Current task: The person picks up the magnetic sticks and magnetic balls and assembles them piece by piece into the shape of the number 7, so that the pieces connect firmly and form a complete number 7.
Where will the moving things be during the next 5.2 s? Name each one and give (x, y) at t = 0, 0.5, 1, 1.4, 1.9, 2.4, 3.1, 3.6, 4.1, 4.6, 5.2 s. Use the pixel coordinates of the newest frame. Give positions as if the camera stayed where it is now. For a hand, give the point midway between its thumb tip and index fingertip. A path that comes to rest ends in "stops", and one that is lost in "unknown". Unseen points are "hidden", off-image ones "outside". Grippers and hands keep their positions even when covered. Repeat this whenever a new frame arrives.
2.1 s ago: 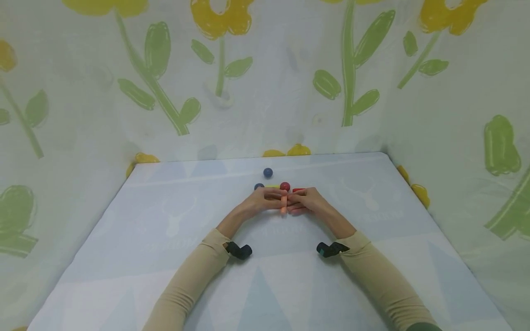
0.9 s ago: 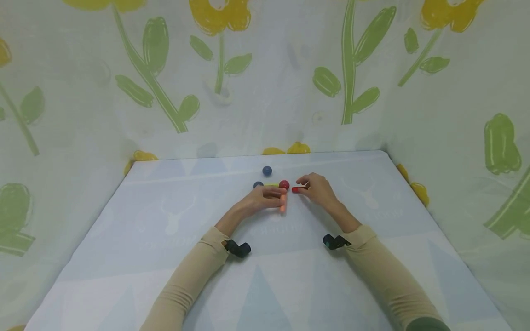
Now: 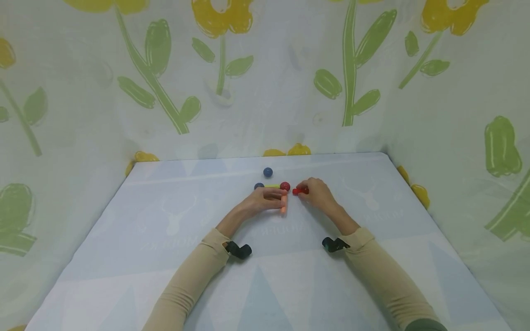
red magnetic stick: (300, 191) (300, 192) (300, 194) (297, 198) (295, 208) (292, 216) (288, 222) stops
right hand: (297, 192) (297, 194) (296, 196) (293, 200) (290, 207) (288, 215) (283, 221) (282, 220) (282, 220) (282, 219) (282, 211)

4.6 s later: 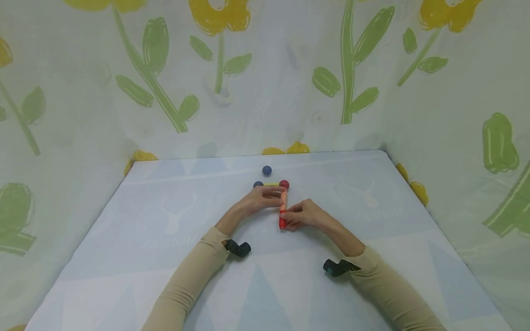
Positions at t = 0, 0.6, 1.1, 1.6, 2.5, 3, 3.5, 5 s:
left hand: (282, 197) (282, 196) (282, 194) (282, 192) (262, 171) stops

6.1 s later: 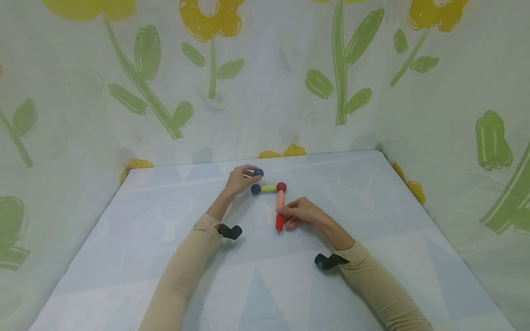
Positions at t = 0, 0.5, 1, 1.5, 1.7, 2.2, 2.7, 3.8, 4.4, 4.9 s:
blue magnetic ball: (258, 174) (258, 178) (262, 187) (265, 201) (264, 204) (266, 216) (269, 221) (272, 234) (276, 236) (278, 237)
left hand: (257, 173) (258, 178) (261, 188) (264, 202) (264, 206) (266, 218) (268, 222) (271, 237) (276, 240) (278, 239)

